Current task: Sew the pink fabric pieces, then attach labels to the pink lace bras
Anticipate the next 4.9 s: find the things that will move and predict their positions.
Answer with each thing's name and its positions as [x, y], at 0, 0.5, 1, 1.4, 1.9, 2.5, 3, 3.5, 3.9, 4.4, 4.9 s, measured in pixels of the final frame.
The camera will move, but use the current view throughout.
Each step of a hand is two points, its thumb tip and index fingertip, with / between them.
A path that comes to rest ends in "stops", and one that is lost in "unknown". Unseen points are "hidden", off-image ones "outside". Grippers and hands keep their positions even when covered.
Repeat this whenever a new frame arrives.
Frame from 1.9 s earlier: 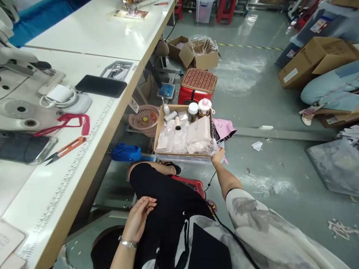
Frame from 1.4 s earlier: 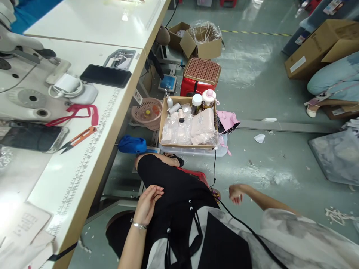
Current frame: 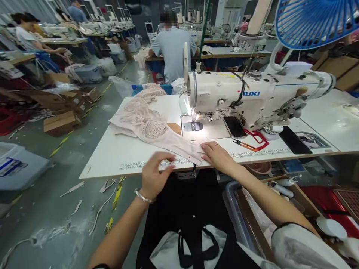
small pink fabric piece: hidden [214, 134] [196, 135] [197, 135] [195, 135] [193, 136] [208, 131] [204, 131] [196, 132] [198, 133] [199, 132]
left hand: [173, 162]/[173, 157] [195, 142]/[200, 139] [188, 135]/[189, 137] [182, 120]/[184, 120] [185, 131]/[189, 132] [188, 127]/[190, 122] [188, 161]/[196, 156] [187, 133]/[188, 135] [186, 132]/[188, 136] [189, 138]/[196, 134] [190, 137]/[196, 134]
right hand: [202, 154]/[200, 148] [221, 130]/[218, 131] [198, 130]/[193, 129] [206, 128]/[201, 128] [199, 130]/[194, 128] [200, 129]/[196, 129] [211, 138]/[209, 139] [208, 131]/[207, 133] [197, 129]/[199, 131] stops

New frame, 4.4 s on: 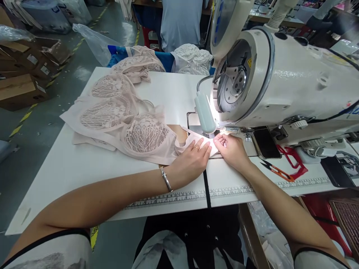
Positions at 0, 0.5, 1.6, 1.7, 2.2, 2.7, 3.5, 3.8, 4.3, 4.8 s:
pink lace bra: [146, 136] [147, 137] [148, 130] [148, 131] [148, 132] [149, 132] [149, 131] stops
small pink fabric piece: [214, 146] [216, 146] [207, 146] [206, 146] [206, 146] [206, 145] [205, 144] [205, 143] [206, 141] [209, 143]
left hand: [201, 156]/[211, 148] [204, 156]/[211, 148] [202, 126]/[200, 131] [200, 126]/[199, 132] [197, 126]/[198, 133] [197, 126]/[198, 130] [195, 125]/[198, 129] [195, 124]/[197, 128] [193, 143]/[193, 147] [200, 142]/[197, 147]
right hand: [216, 140]/[215, 143] [215, 141]/[212, 144] [224, 144]/[208, 139] [224, 144]/[207, 139] [225, 145]/[208, 138] [222, 145]/[207, 137] [219, 145]/[208, 135] [217, 143]/[207, 135] [213, 148]/[209, 142] [216, 144]/[210, 141]

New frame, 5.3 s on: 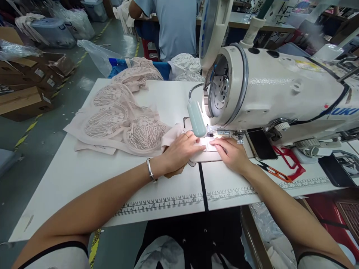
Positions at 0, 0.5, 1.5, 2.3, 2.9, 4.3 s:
left hand: [197, 147]/[203, 148] [197, 149]/[197, 155] [199, 148]/[198, 153] [187, 152]/[199, 150] [193, 149]/[197, 149] [198, 143]/[197, 143]
right hand: [218, 144]/[209, 144] [218, 147]/[209, 150] [213, 147]/[211, 151] [217, 151]/[205, 154] [219, 150]/[204, 149] [217, 145]/[208, 136]

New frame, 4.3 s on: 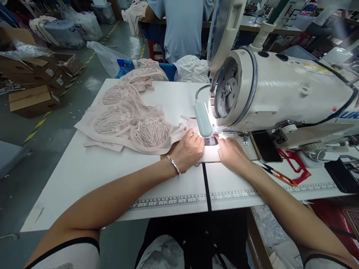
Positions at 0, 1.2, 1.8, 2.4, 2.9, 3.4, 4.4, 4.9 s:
pink lace bra: [151, 134] [154, 124] [154, 124] [154, 124] [153, 128] [145, 123] [134, 128] [144, 136]
small pink fabric piece: hidden [210, 140] [211, 140] [211, 139] [202, 133] [193, 127] [173, 134] [187, 152]
orange thread snips: [280, 176] [280, 176] [280, 176] [280, 176] [280, 176] [280, 176] [196, 148] [217, 166]
left hand: [202, 143]/[201, 144] [204, 144]/[204, 134] [204, 144]/[203, 134] [204, 144]/[203, 134] [192, 134]/[195, 139] [194, 119]/[188, 122] [177, 146]/[159, 148] [192, 169]/[180, 163]
right hand: [221, 146]/[212, 137] [224, 147]/[210, 141] [223, 147]/[210, 140] [221, 147]/[209, 139] [225, 145]/[215, 138] [238, 155]/[235, 148] [189, 148]/[195, 152] [207, 168]/[210, 165]

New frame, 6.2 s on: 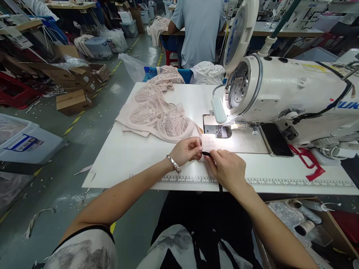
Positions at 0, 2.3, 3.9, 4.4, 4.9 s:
pink lace bra: [173, 126] [157, 132] [189, 115] [161, 124] [161, 126]
orange thread snips: [212, 156] [269, 158] stops
left hand: [210, 149]/[198, 152] [207, 153]/[216, 148] [213, 144]/[224, 143] [207, 144]/[219, 141] [212, 148]/[221, 143]
right hand: [209, 154]/[214, 160] [203, 171]/[199, 173] [268, 146]/[263, 146] unknown

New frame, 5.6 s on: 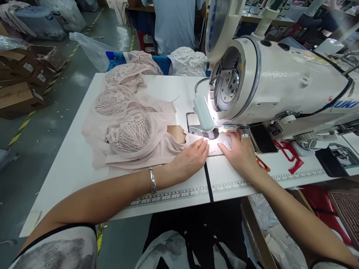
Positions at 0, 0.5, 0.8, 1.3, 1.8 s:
small pale pink fabric tab: [224, 140] [221, 142] [217, 143] [212, 137] [213, 144]
right hand: [219, 142]/[223, 134] [222, 143]/[220, 146] [223, 142]/[219, 142] [214, 143]/[214, 142] [216, 142]/[214, 144]

